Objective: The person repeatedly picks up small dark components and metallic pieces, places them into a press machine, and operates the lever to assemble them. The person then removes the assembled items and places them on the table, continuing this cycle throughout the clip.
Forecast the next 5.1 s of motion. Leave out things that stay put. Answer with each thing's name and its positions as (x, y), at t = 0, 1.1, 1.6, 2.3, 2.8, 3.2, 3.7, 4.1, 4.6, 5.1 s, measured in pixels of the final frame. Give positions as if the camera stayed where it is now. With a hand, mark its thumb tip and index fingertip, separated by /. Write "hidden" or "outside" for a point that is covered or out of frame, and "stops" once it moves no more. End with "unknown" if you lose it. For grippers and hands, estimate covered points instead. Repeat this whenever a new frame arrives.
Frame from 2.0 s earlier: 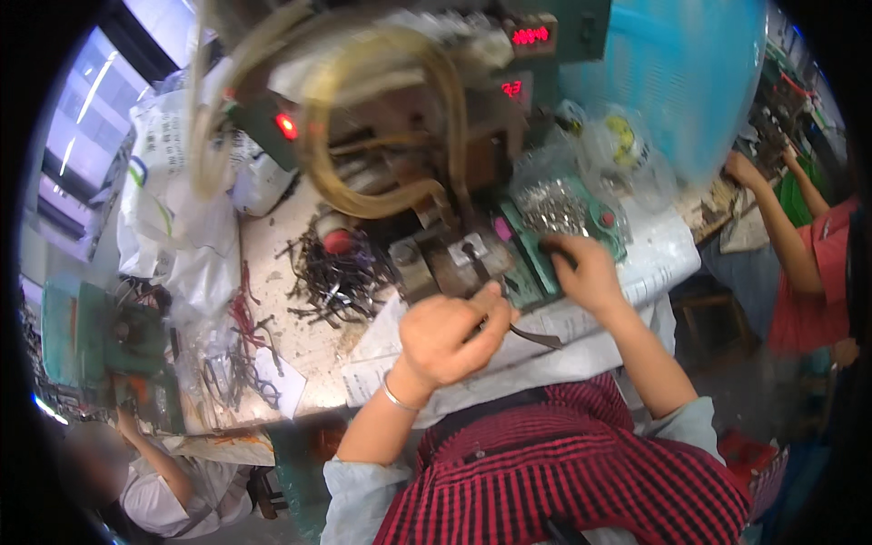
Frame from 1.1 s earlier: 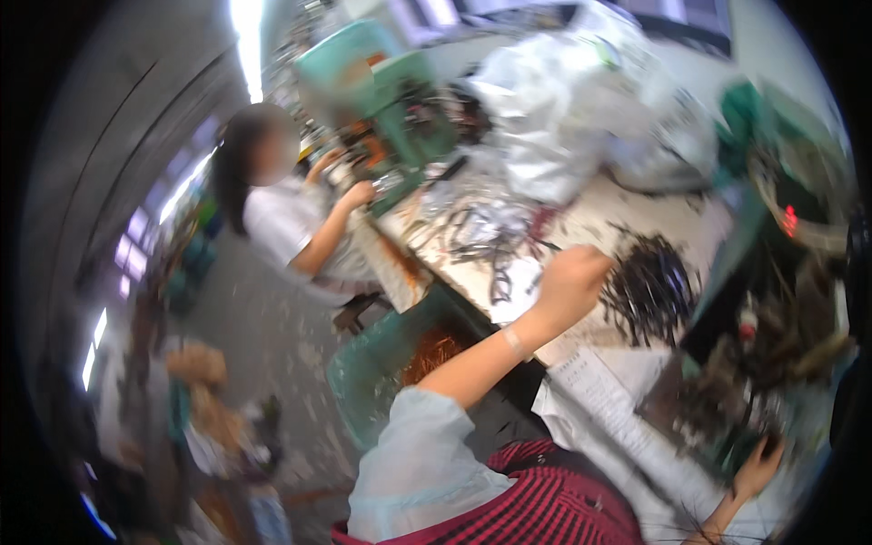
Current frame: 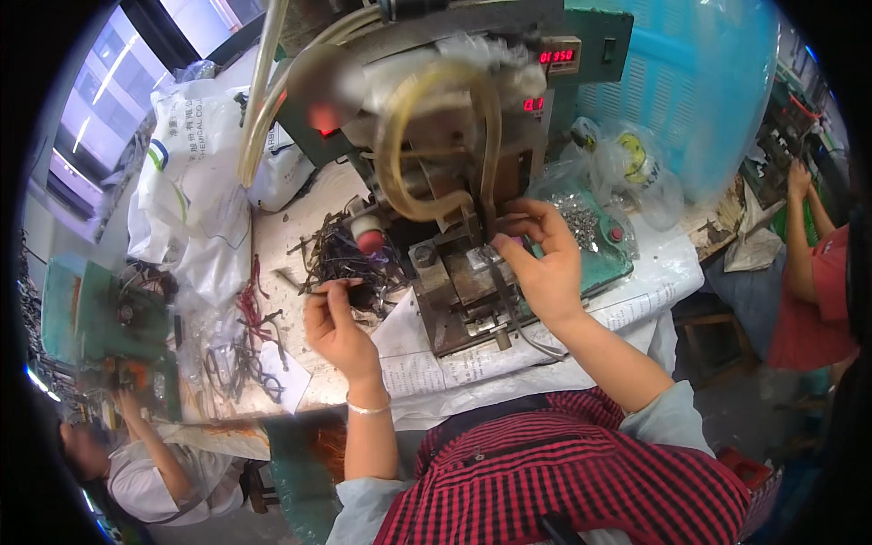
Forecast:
dark eyeglass temple arm: (331, 285) (514, 320) (533, 322) (533, 322) (533, 322) (533, 322) hidden hidden hidden hidden
dark eyeglass temple arm: hidden hidden hidden hidden (345, 294) (527, 318) (515, 323) (514, 315) stops
left hand: (339, 287)/(347, 288) (511, 304)/(518, 293) (348, 299)/(341, 291) (346, 292)/(343, 279) (342, 293)/(342, 289) (513, 307)/(517, 302) (514, 309)/(519, 302) (317, 335)/(311, 327) (331, 277)/(328, 272) (351, 277)/(350, 288)
right hand: (495, 243)/(509, 211) (570, 254)/(574, 250) (597, 234)/(597, 222) (525, 236)/(534, 203) (484, 255)/(502, 202) (569, 259)/(561, 241) (578, 258)/(583, 254) (595, 255)/(595, 247) (645, 278)/(648, 268) (496, 234)/(501, 204)

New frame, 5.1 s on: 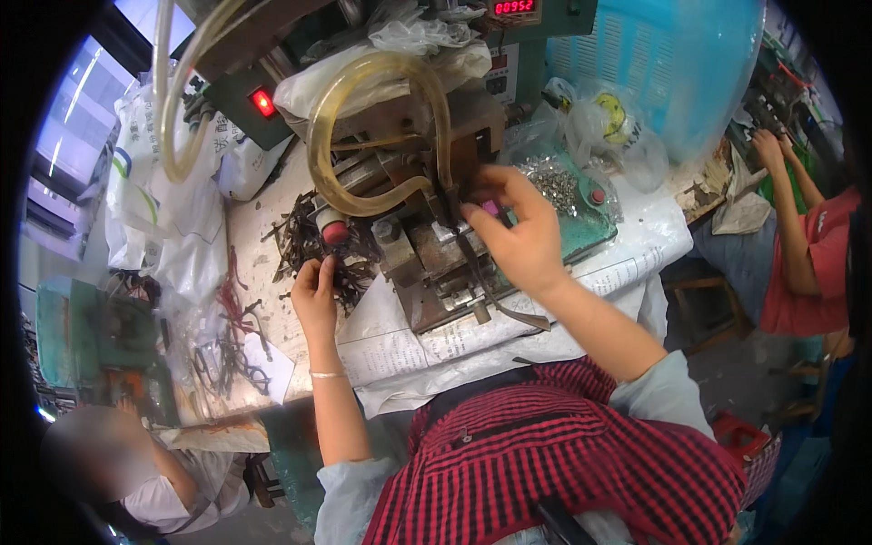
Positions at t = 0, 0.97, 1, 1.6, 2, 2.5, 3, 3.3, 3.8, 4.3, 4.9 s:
dark eyeglass temple arm: (324, 267) (489, 288) (488, 288) (519, 337) stops
dark eyeglass temple arm: hidden hidden hidden hidden hidden hidden (329, 280) (299, 267) (477, 303) (489, 289) (490, 282)
left hand: (326, 259)/(326, 270) (502, 298)/(499, 288) (502, 298)/(499, 287) (545, 381)/(549, 372) (550, 361)/(547, 362) (404, 301)/(401, 295) (332, 275)/(325, 282) (305, 272)/(300, 264) (472, 295)/(472, 294) (492, 278)/(489, 278) (498, 389)/(507, 382)
right hand: (468, 203)/(472, 171) (579, 202)/(579, 188) (576, 210)/(575, 198) (549, 217)/(550, 208) (573, 209)/(572, 199) (490, 204)/(486, 185) (479, 250)/(472, 179) (500, 259)/(463, 181) (534, 204)/(519, 183) (560, 225)/(562, 211) (554, 198)/(552, 189)

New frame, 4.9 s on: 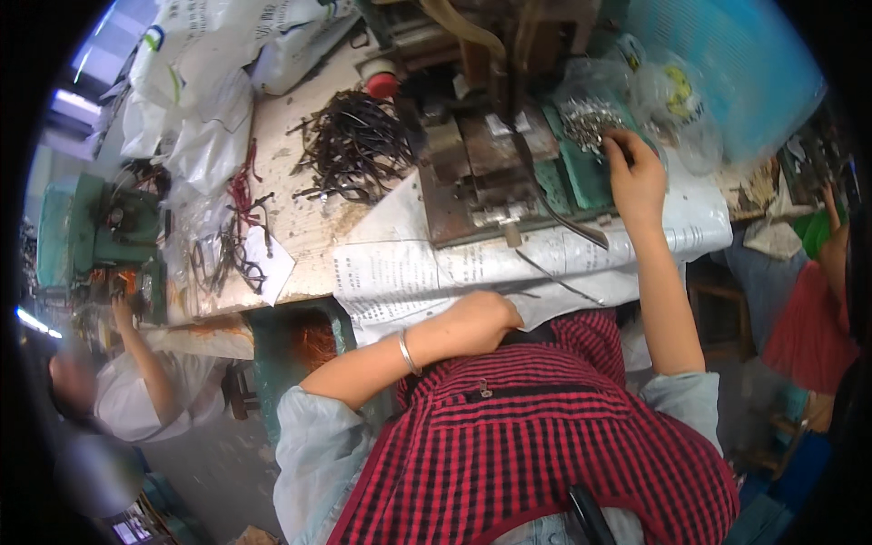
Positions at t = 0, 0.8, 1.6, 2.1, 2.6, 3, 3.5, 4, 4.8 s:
dark eyeglass temple arm: hidden (339, 185) (544, 198) (554, 213) (549, 207) (549, 207) (549, 207) (549, 207) hidden
dark eyeglass temple arm: hidden hidden hidden hidden hidden hidden (334, 168) (503, 158) (530, 205)
left hand: (506, 330)/(515, 325) (352, 194)/(339, 195) (536, 189)/(541, 185) (538, 205)/(550, 187) (338, 189)/(341, 171) (336, 157)/(338, 141) (319, 167)/(328, 165) (503, 186)/(509, 176) (521, 222)/(528, 193)
right hand: (608, 141)/(607, 133) (557, 118)/(556, 92) (609, 171)/(605, 154) (615, 171)/(619, 167) (616, 133)/(611, 121) (668, 191)/(670, 181) (528, 126)/(549, 88) (529, 151)/(529, 88) (603, 173)/(609, 169)

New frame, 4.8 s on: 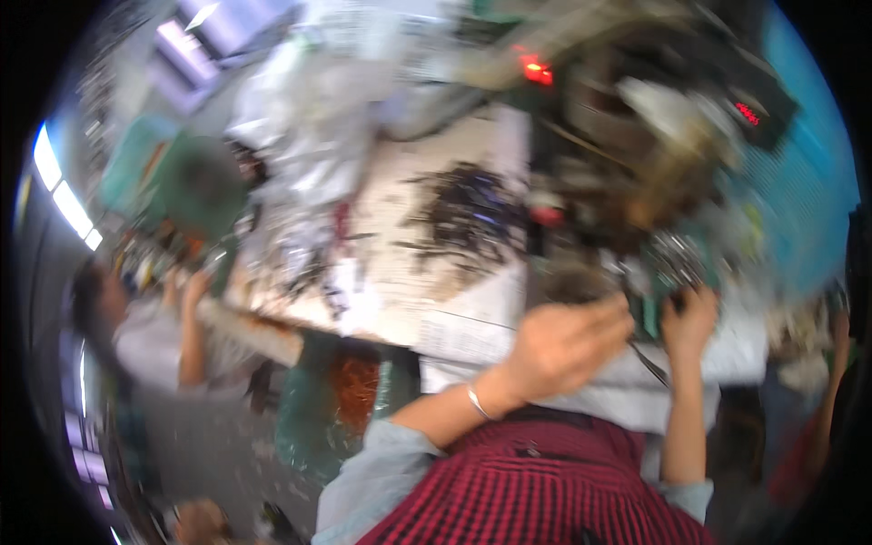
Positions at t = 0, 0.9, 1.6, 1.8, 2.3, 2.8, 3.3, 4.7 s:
dark eyeglass temple arm: (629, 338) (607, 373) stops
dark eyeglass temple arm: hidden (432, 242) (547, 225) (608, 346) (521, 217) (634, 334) (642, 349) (642, 349)
left hand: (611, 342)/(626, 323) (442, 231)/(434, 238) (559, 205)/(553, 199) (619, 320)/(612, 312) (536, 215)/(536, 217) (635, 320)/(641, 317) (468, 316)/(474, 302) (525, 204)/(525, 201)
right hand: (674, 303)/(680, 301) (722, 350)/(726, 339) (633, 273)/(661, 227) (638, 293)/(658, 226) (659, 267)/(656, 220) (709, 297)/(718, 280) (688, 311)/(691, 306) (629, 256)/(665, 216)

